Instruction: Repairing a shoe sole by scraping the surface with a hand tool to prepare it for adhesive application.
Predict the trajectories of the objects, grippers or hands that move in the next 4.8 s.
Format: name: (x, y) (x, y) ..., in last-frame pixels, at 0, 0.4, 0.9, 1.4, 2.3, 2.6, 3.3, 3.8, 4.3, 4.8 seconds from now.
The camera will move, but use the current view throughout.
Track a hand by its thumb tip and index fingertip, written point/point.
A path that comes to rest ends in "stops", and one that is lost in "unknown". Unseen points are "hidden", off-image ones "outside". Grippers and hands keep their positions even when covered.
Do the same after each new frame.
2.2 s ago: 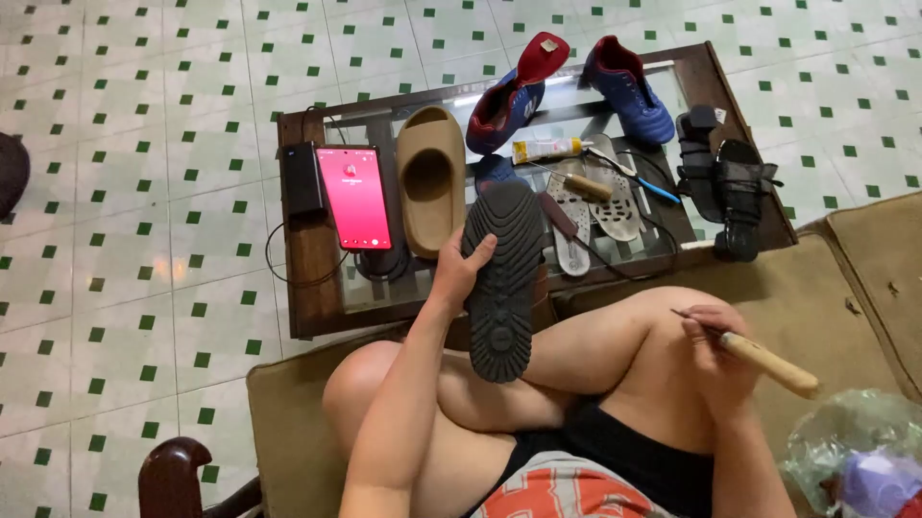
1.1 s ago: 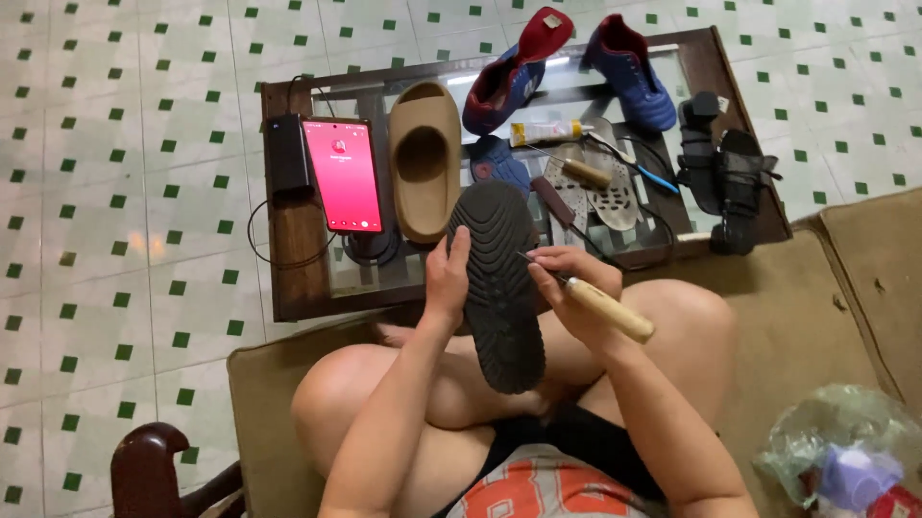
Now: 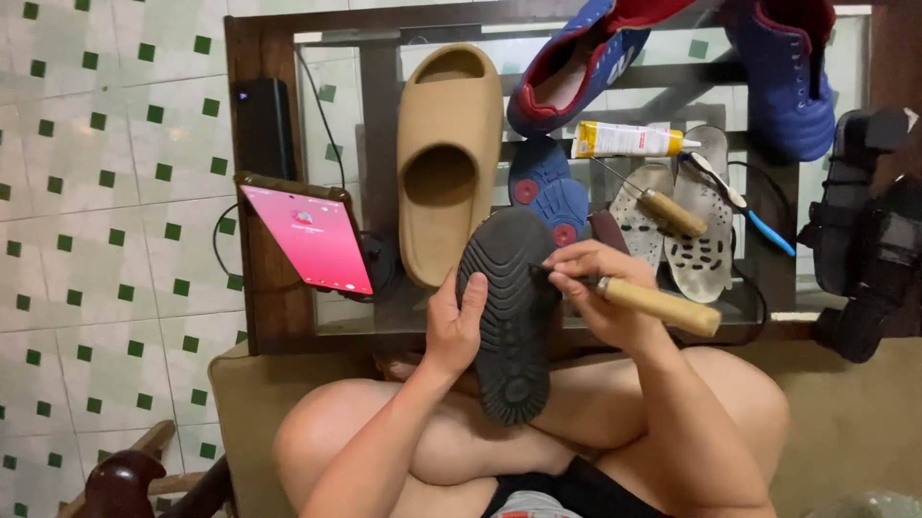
scraping tool with long wooden handle: (637, 299) (697, 314) (626, 343) (679, 293) (606, 361) (649, 308) (614, 336) (593, 359) (582, 368) (583, 377)
left hand: (478, 275)/(488, 256) (486, 281)/(497, 263) (482, 279)/(487, 259) (495, 287)/(506, 287) (489, 279)/(497, 267) (496, 274)/(509, 279) (487, 278)/(486, 256) (482, 285)/(476, 258) (475, 296)/(479, 261) (482, 302)/(483, 268)
right hand: (549, 274)/(555, 274) (606, 261)/(613, 264) (544, 307)/(550, 306) (590, 261)/(597, 266) (548, 298)/(547, 313) (582, 260)/(587, 270) (559, 276)/(555, 291) (527, 314)/(533, 319) (522, 316)/(534, 320) (518, 319)/(533, 330)

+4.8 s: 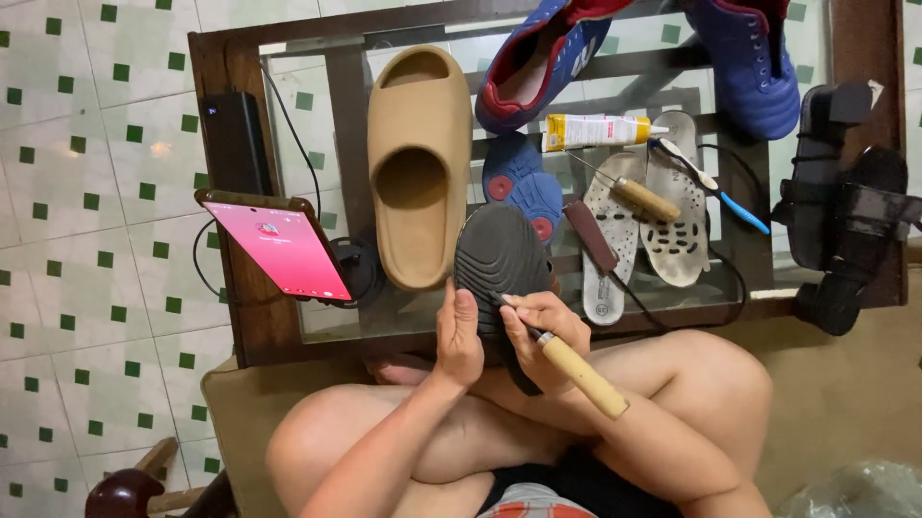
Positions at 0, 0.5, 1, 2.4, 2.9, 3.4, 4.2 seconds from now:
sandal with black ridged sole: (503, 295) (499, 296) (497, 335) (514, 316) (514, 316) (514, 316) (527, 311)
scraping tool with long wooden handle: (566, 361) (570, 363) (598, 303) (627, 316) (631, 312) (620, 309) (754, 384)
left hand: (465, 294)/(464, 261) (465, 292)/(458, 251) (460, 274)/(480, 305) (500, 329)/(478, 298) unknown
right hand: (500, 309)/(515, 319) (502, 318)/(518, 324) (512, 292)/(521, 304) (566, 330)/(571, 334) (568, 325)/(574, 330) (565, 327)/(570, 331) (683, 363)/(687, 356)

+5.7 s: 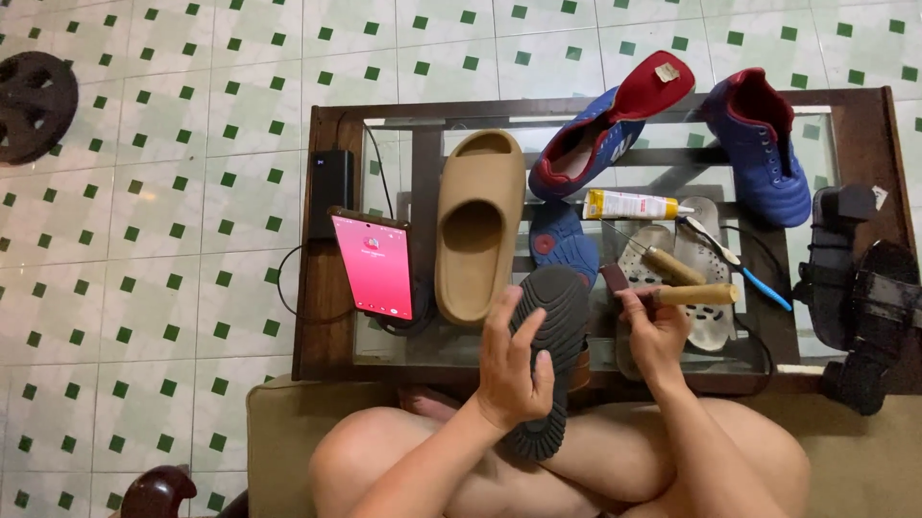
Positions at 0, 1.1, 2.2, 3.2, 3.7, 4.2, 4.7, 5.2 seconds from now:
sandal with black ridged sole: (549, 357) (551, 346) (551, 346) (543, 355) (545, 344) (545, 344) (544, 335) (539, 356)
scraping tool with long wooden handle: (680, 295) (679, 293) (681, 294) (674, 327) (668, 311) (665, 307) (666, 308) (665, 316)
left hand: (540, 350)/(545, 307) (580, 408)/(582, 414) (576, 402)/(582, 409) (537, 345)/(492, 322) (505, 335)/(505, 377) (518, 364)/(515, 376) (566, 390)/(544, 390) (535, 363)/(495, 333)

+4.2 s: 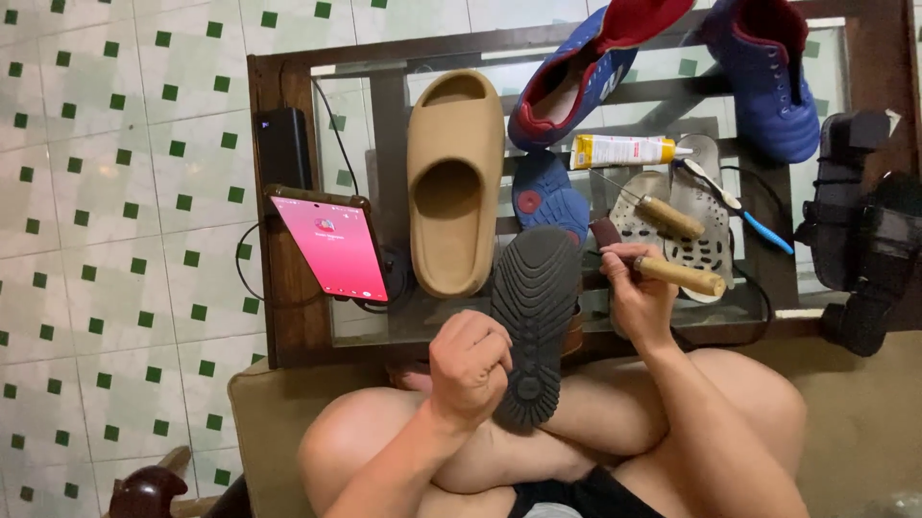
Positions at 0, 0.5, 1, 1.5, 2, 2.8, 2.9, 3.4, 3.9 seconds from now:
sandal with black ridged sole: (532, 327) (531, 316) (531, 327) (543, 326) (548, 429) (526, 407) (528, 405) (520, 400) (512, 392)
scraping tool with long wooden handle: (664, 270) (665, 271) (664, 281) (694, 346) (811, 433) (689, 350) (682, 348) (703, 328) (652, 330)
left hand: (503, 355)/(500, 368) (557, 375)/(534, 377) (526, 336)/(482, 308) (554, 319)/(501, 282) (587, 387)/(565, 328) (561, 371)/(553, 324) (559, 373)/(554, 329) (548, 370)/(546, 325) (540, 358)/(535, 318)
right hand: (607, 258)/(612, 254) (608, 260)/(612, 257) (610, 260)/(613, 263) (622, 307)/(634, 308) (627, 365)/(649, 374) (579, 341)/(593, 343) (573, 343)/(588, 345) (594, 305)/(607, 306) (560, 321)/(568, 325)

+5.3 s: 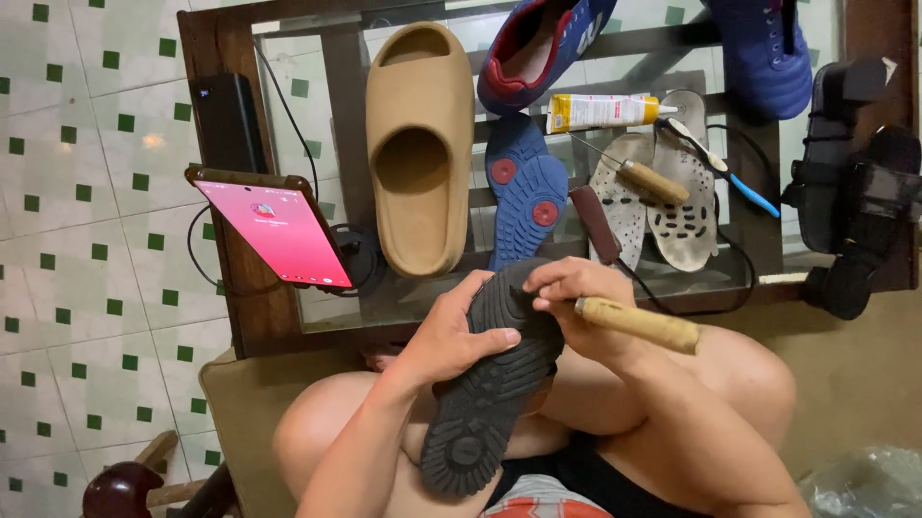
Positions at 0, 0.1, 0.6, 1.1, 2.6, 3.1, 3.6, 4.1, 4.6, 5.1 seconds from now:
sandal with black ridged sole: (490, 374) (493, 375) (496, 373) (495, 361) (502, 355) (499, 347) (497, 355) (486, 355) (487, 341) (486, 339)
scraping tool with long wooden handle: (619, 318) (623, 306) (637, 289) (619, 324) (610, 332) (605, 330) (651, 296) (698, 257) (620, 318) (672, 275)
left hand: (522, 335)/(514, 291) (520, 332)/(514, 290) (522, 335)/(511, 292) (517, 321)/(506, 281) (521, 321)/(505, 278) (513, 309)/(498, 269) (516, 316)/(503, 273) (504, 317)/(490, 270) (500, 308)/(483, 266) (499, 311)/(482, 267)
right hand: (525, 290)/(537, 299) (529, 277)/(538, 285) (541, 263)/(553, 269) (529, 281)/(537, 286) (527, 283)/(532, 299) (520, 288)/(526, 299) (560, 282)/(566, 299) (589, 235)/(602, 241) (536, 293)/(549, 290) (588, 227)/(604, 237)

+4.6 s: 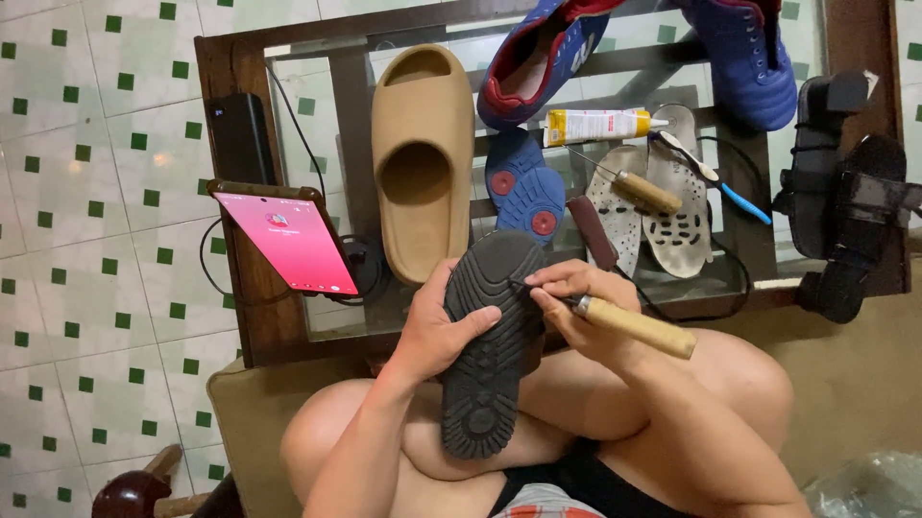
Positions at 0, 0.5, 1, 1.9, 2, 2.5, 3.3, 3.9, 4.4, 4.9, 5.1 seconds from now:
scraping tool with long wooden handle: (614, 318) (663, 278) (627, 314) (650, 309) (635, 319) (614, 323) (612, 342) (663, 275) (656, 286) (612, 306) (637, 279)
left hand: (501, 310)/(485, 271) (499, 313)/(484, 272) (499, 309)/(483, 270) (500, 307)/(484, 271) (501, 308)/(485, 270) (507, 312)/(490, 276) (511, 310)/(492, 270) (515, 325)/(498, 281) (502, 300)/(481, 261) (507, 296)/(486, 261) (512, 299)/(492, 264)
right hand: (534, 295)/(546, 293) (583, 233)/(598, 243) (550, 260)/(564, 266) (568, 262)/(580, 271) (550, 280)/(563, 287) (552, 263)/(554, 275) (537, 292)/(545, 297) (591, 230)/(604, 241) (589, 241)/(592, 240) (536, 277)/(537, 275) (552, 256)/(557, 257)

